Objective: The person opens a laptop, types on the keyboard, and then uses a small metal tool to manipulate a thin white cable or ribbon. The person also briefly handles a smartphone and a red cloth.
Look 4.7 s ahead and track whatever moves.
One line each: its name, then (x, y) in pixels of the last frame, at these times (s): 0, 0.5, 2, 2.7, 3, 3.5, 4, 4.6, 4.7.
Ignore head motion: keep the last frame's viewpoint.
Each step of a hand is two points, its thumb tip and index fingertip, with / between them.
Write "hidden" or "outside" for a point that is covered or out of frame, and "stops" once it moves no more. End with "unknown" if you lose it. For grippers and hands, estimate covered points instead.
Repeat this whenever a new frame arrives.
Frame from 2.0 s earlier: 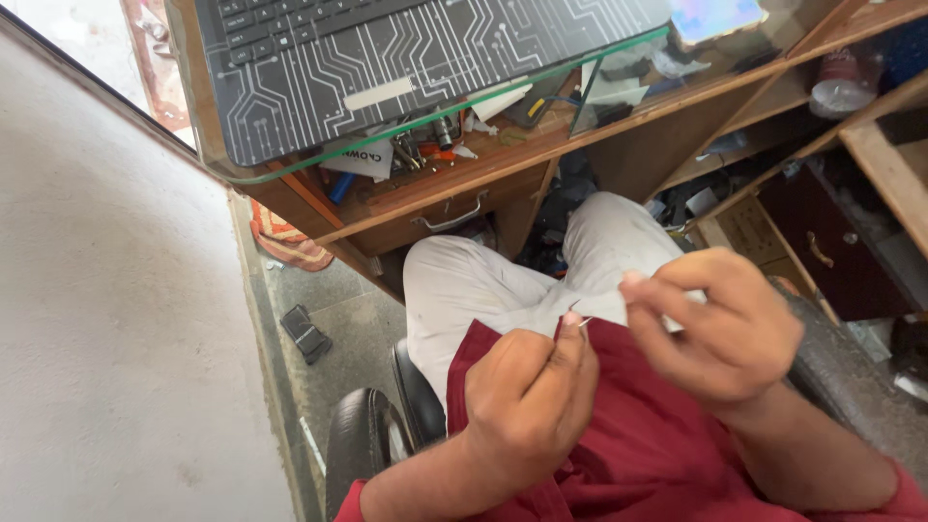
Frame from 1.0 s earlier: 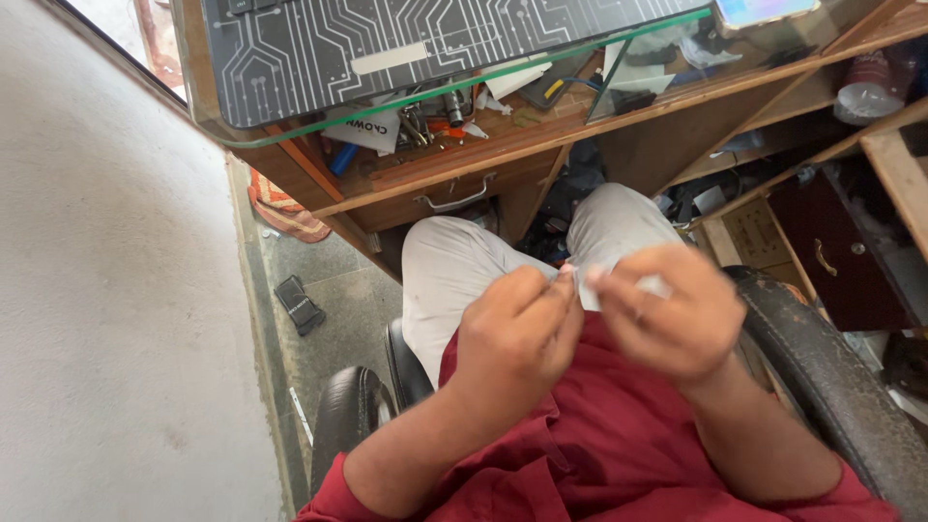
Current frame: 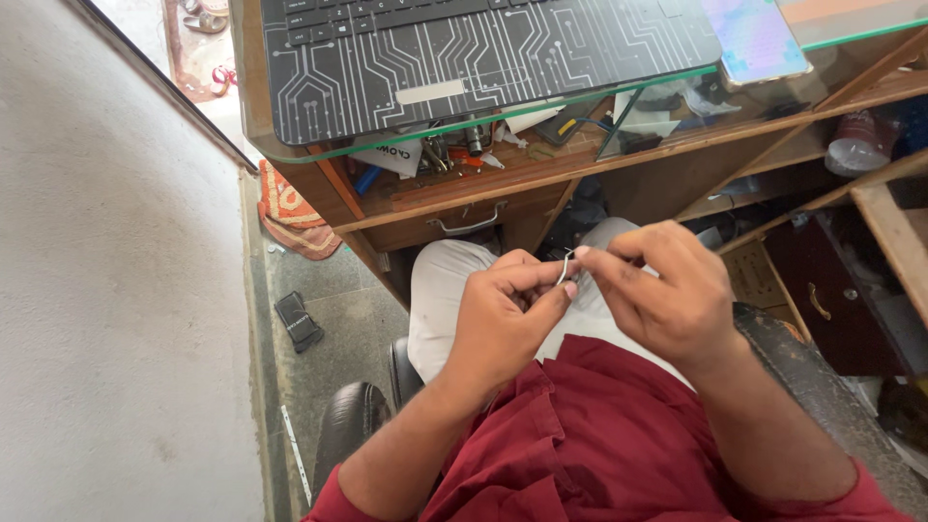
curved-tip metal tweezers: (558, 283) (570, 285) (571, 280) (576, 275) (592, 297) (576, 273) (552, 305) (588, 294) (589, 294)
small thin metal blade: (574, 254) (583, 267) (600, 264) (600, 288) (600, 297) (607, 288) (616, 278) (607, 278) (606, 279)
left hand: (573, 290)/(579, 269) (577, 299)/(585, 276) (570, 295)/(577, 271) (574, 283)/(576, 279) (579, 296)/(587, 282) (574, 281)/(577, 270) (581, 297)/(579, 280) (587, 299)/(581, 309) (586, 302)/(578, 305)
right hand: (595, 268)/(585, 252) (593, 277)/(596, 264) (617, 266)/(625, 254) (607, 277)/(616, 266) (621, 304)/(613, 284) (659, 340)/(645, 338) (623, 288)/(631, 286) (628, 276)/(636, 271) (646, 262)/(657, 259)

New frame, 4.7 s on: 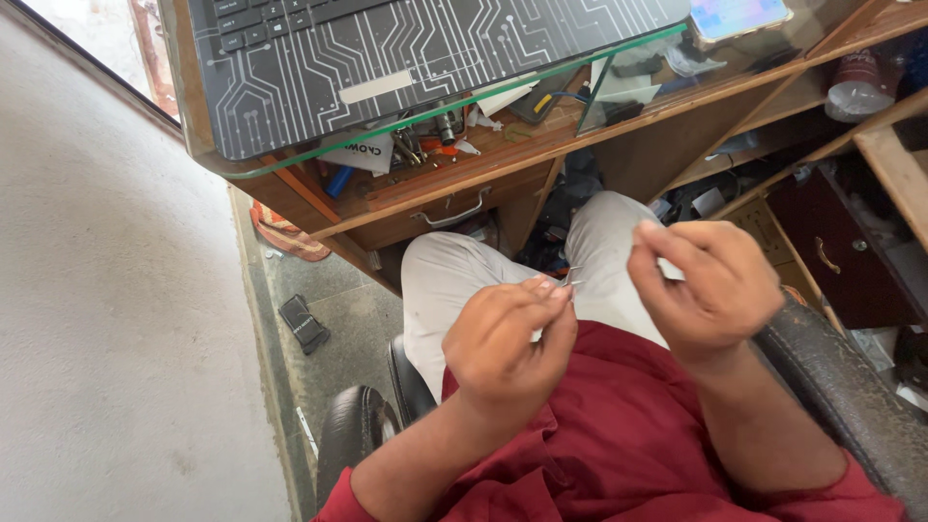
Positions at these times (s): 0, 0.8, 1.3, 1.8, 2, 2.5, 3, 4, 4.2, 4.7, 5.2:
curved-tip metal tweezers: (567, 281) (536, 322) (546, 279) (531, 341) (529, 344) (527, 350) (564, 324) (544, 321) (518, 315) (456, 294) (535, 328)
small thin metal blade: (586, 262) (575, 268) (575, 277) (568, 316) (567, 314) (577, 332) (607, 296) (575, 323) (575, 302) (583, 408) (563, 416)
left hand: (566, 290)/(556, 295) (548, 278)/(543, 283) (554, 278)/(545, 284) (546, 293)/(532, 305) (552, 301)/(534, 312) (554, 308)/(537, 319) (576, 325)/(547, 336) (550, 306)/(527, 308) (535, 311)/(511, 315) (566, 358)/(527, 357) (542, 315)/(512, 317)
right hand: (627, 241)/(637, 238) (606, 271)/(586, 256) (597, 257)/(589, 245) (614, 335)/(596, 315) (609, 318)/(591, 295) (616, 310)/(603, 304) (631, 307)/(615, 299) (602, 324)/(588, 317) (592, 310)/(583, 300) (614, 394)/(603, 385) (598, 391)/(590, 382)

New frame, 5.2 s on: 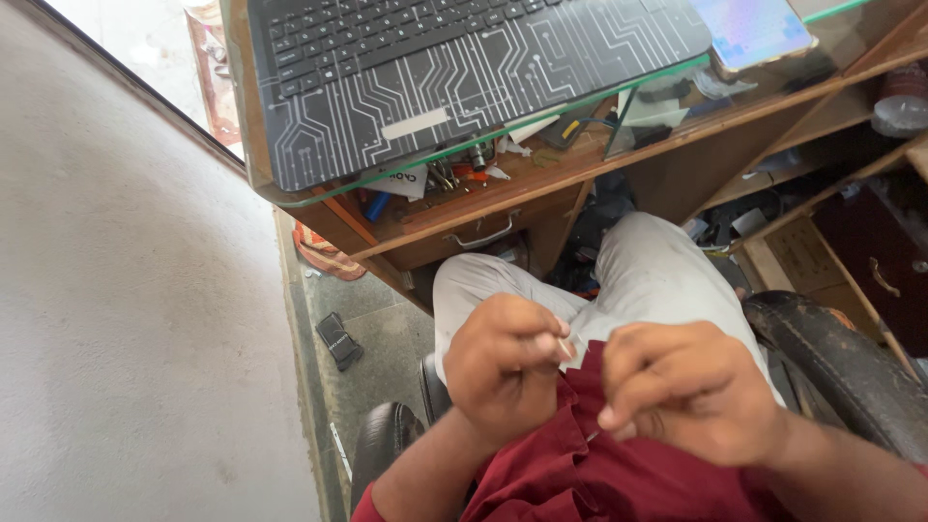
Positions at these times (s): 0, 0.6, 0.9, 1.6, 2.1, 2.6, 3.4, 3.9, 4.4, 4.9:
curved-tip metal tweezers: (564, 347) (559, 368) (560, 364) (570, 374) (569, 371) (591, 346) (585, 308) (594, 311) (596, 295) (502, 304)
small thin metal blade: (593, 435) (628, 292) (620, 300) (604, 317) (603, 326) (604, 319) (634, 331) (605, 315) hidden hidden
left hand: (571, 334)/(541, 336) (572, 327)/(560, 334) (576, 323)/(565, 329) (584, 331)/(574, 339) (583, 334)/(572, 339) (590, 333)/(583, 338) (587, 315)/(574, 320) (591, 314)/(583, 321) (581, 306)/(581, 311) (584, 252)/(563, 273)
right hand: (628, 411)/(619, 402) (629, 313)/(618, 309) (638, 324)/(623, 321) (638, 331)/(618, 318) (641, 344)/(620, 329) (634, 329)/(621, 318) (642, 329)/(651, 321) (619, 325)/(622, 320) (655, 251)/(654, 224) (597, 199)/(595, 184)

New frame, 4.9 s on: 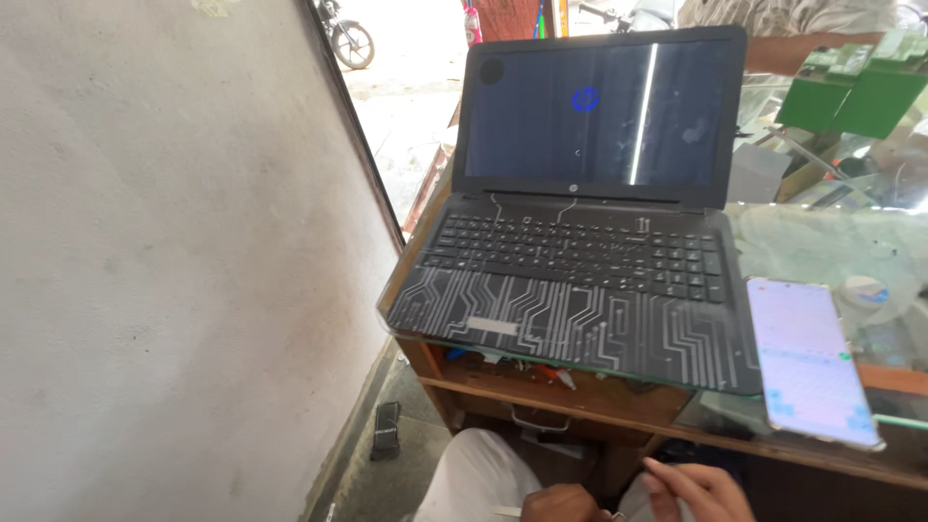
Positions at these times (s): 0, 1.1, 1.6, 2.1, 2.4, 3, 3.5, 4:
curved-tip metal tweezers: (510, 510) hidden hidden outside (472, 514) outside outside outside
right hand: (648, 467)/(650, 452) (555, 452)/(558, 442) (518, 494)/(520, 484) (459, 503)/(453, 502) (502, 491)/(499, 486) outside outside outside

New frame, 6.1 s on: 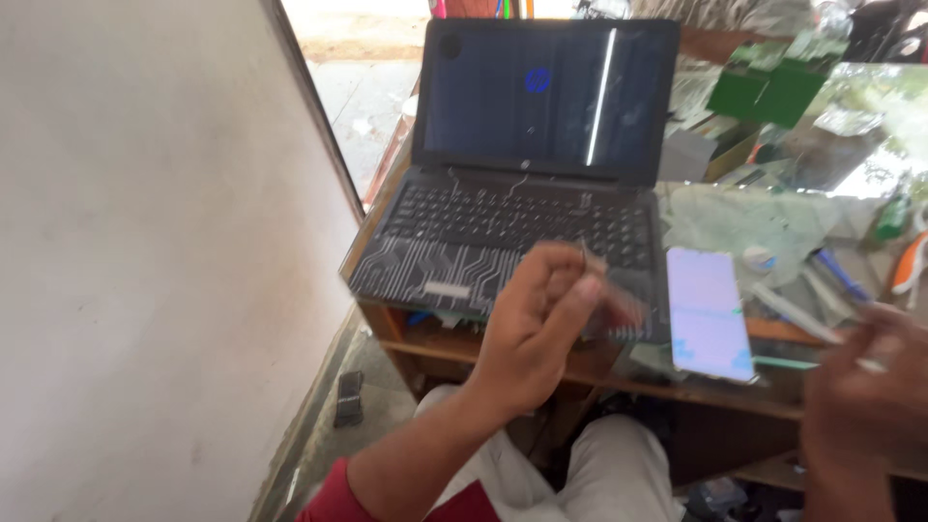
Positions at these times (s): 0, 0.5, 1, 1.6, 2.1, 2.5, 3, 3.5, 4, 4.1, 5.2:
curved-tip metal tweezers: (802, 319) (755, 324) stops
straight pointed metal tweezers: (616, 302) (476, 438) (463, 485) (437, 500) (433, 500) (428, 505) (440, 506) (452, 500) (476, 505) (483, 507) outside
small thin metal blade: hidden hidden (502, 486) (465, 488) (458, 491) (488, 479) (466, 502) (488, 521) outside outside hidden
left hand: (591, 289)/(601, 276) (462, 447)/(475, 434) (475, 509)/(477, 473) (446, 497)/(433, 489) (437, 502)/(423, 497) (430, 509)/(417, 505) (433, 508)/(425, 512) (446, 504)/(436, 511) (475, 506)/(460, 521) (481, 510)/outside outside/(479, 518)
right hand: (842, 345)/(845, 339) (596, 470)/(610, 470) (511, 493)/(516, 488) (471, 491)/(468, 492) (462, 488)/(460, 492) (494, 475)/(491, 486) (468, 511)/(470, 515) (495, 518)/outside (525, 518)/outside outside outside

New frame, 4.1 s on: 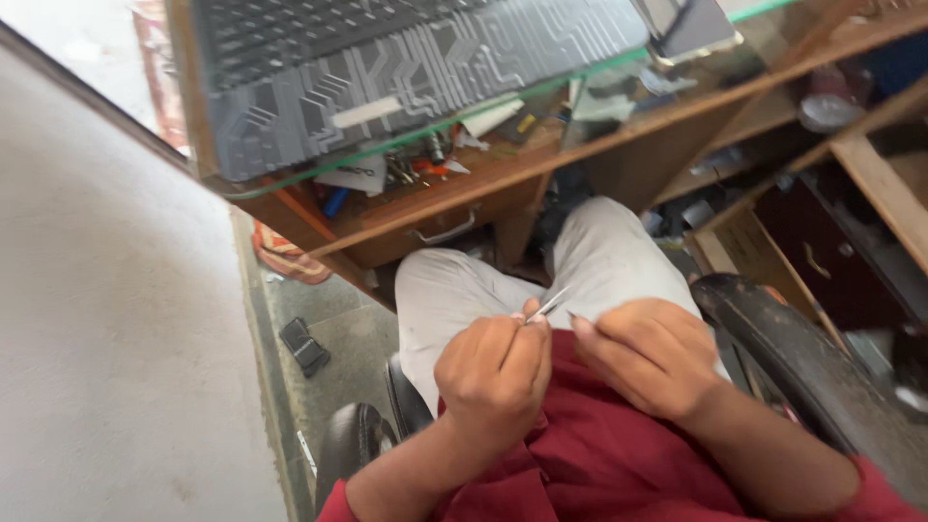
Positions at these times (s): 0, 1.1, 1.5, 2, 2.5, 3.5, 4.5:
straight pointed metal tweezers: (541, 309) (529, 335) (521, 330) (512, 322) (514, 308) (519, 314) (526, 318)
small thin metal blade: (573, 316) hidden hidden (538, 321) (542, 312) hidden hidden
left hand: (539, 314)/(535, 335) (545, 331)/(535, 325) (534, 333)/(521, 325) (522, 327)/(509, 322) (517, 318)/(510, 311) (515, 320)/(509, 322) (523, 326)/(525, 321)
right hand: (585, 300)/(593, 304) (583, 304)/(597, 316) (577, 295)/(586, 301) (566, 305)/(567, 304) (559, 326)/(558, 315) (568, 270)/(583, 285) (573, 269)/(584, 281)

